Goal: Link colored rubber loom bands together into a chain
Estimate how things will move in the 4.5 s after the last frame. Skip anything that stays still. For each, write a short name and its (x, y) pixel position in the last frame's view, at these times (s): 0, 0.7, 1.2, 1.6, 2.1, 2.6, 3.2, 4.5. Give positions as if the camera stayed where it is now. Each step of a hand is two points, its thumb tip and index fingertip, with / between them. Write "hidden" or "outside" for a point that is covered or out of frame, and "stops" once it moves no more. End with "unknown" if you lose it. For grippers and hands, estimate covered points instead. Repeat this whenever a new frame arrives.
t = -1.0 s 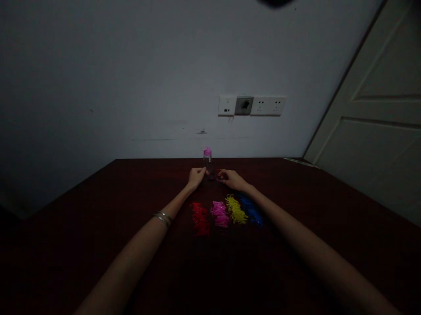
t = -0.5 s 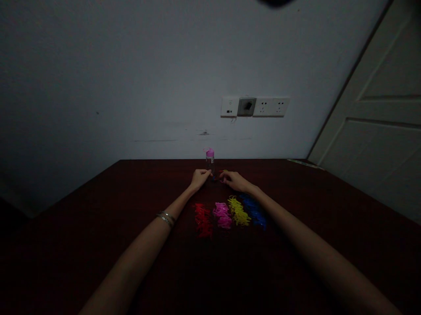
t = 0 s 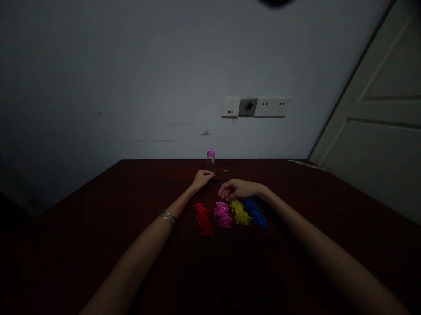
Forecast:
black loom band: hidden hidden hidden (230, 174) (228, 175) (251, 182) (261, 185) hidden
blue loom band: hidden hidden hidden hidden (227, 176) (218, 176) (213, 177) (214, 184)
left hand: (214, 174)/(215, 177) (215, 182)/(215, 180) (215, 178)/(216, 178) (228, 175)/(228, 175) (228, 176)/(228, 177) (219, 174)/(219, 176) (210, 174)/(211, 175) (209, 183)/(210, 185)
right hand: (228, 200)/(220, 198) (249, 176)/(243, 176) (245, 180)/(240, 180) (234, 178)/(232, 173) (231, 176)/(230, 176) (254, 181)/(252, 181) (263, 182)/(261, 184) (263, 181)/(261, 183)

